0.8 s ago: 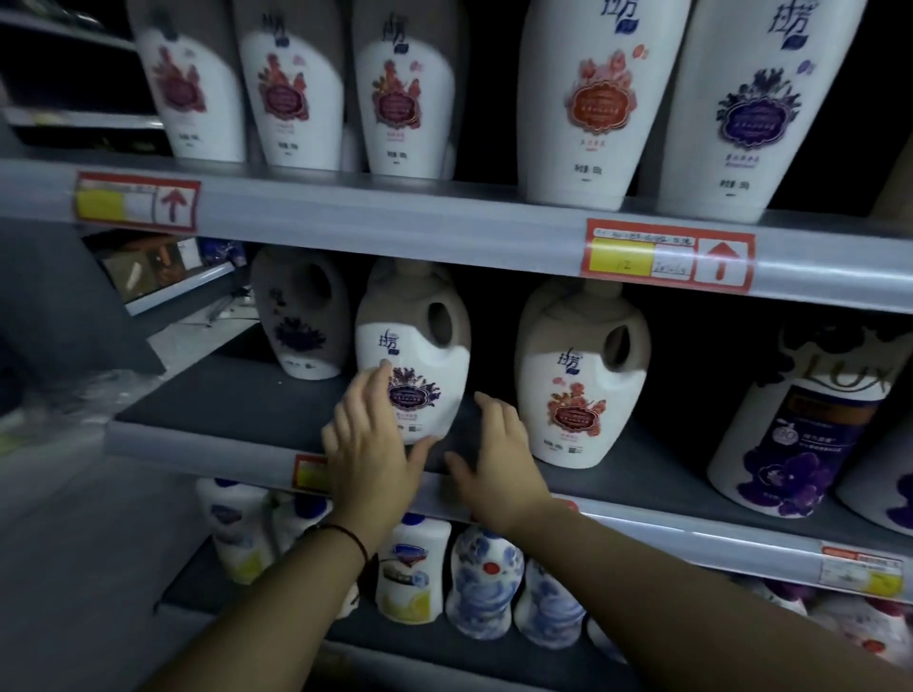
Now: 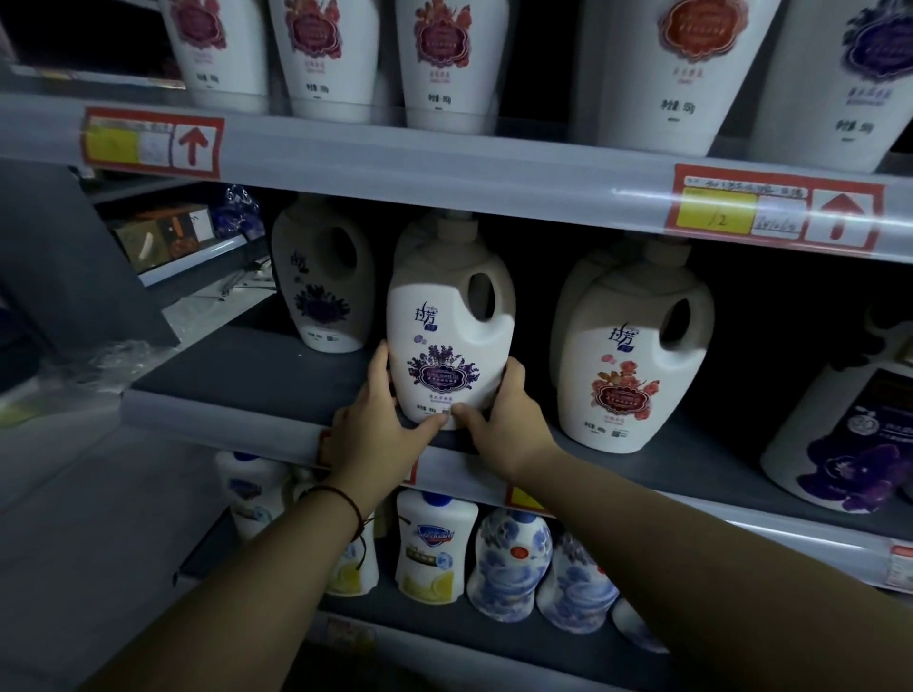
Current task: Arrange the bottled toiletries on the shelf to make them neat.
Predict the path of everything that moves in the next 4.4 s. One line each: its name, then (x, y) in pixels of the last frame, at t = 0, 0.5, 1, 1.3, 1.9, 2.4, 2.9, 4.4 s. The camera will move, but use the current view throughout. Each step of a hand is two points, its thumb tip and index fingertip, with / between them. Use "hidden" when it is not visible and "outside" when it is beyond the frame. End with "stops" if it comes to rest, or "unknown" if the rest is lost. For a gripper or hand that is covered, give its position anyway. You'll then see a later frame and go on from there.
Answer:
floral bottle with purple cap: hidden hidden (890, 638) (890, 638) (890, 638) (848, 646) (786, 614) (728, 581)
left hand: (454, 416)/(388, 336) (495, 460)/(469, 383) (803, 623)/(786, 533) outside outside (830, 668)/(789, 587) (796, 618)/(768, 564) (912, 639)/(882, 591)
right hand: (460, 403)/(491, 364) (509, 449)/(514, 395) (807, 610)/(777, 540) outside outside (890, 685)/(877, 626) (814, 626)/(812, 580) outside

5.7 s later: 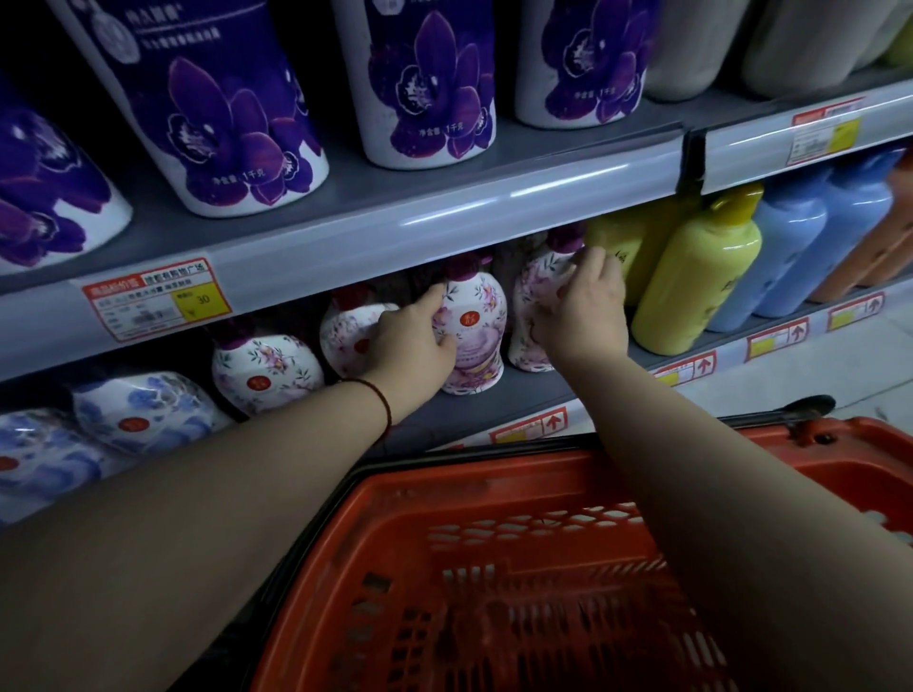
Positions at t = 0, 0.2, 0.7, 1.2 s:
left hand: (455, 336)/(442, 280) (452, 342)/(437, 280) (452, 342)/(437, 278) (459, 356)/(440, 276)
right hand: (538, 301)/(579, 260) (526, 298)/(589, 240) stops

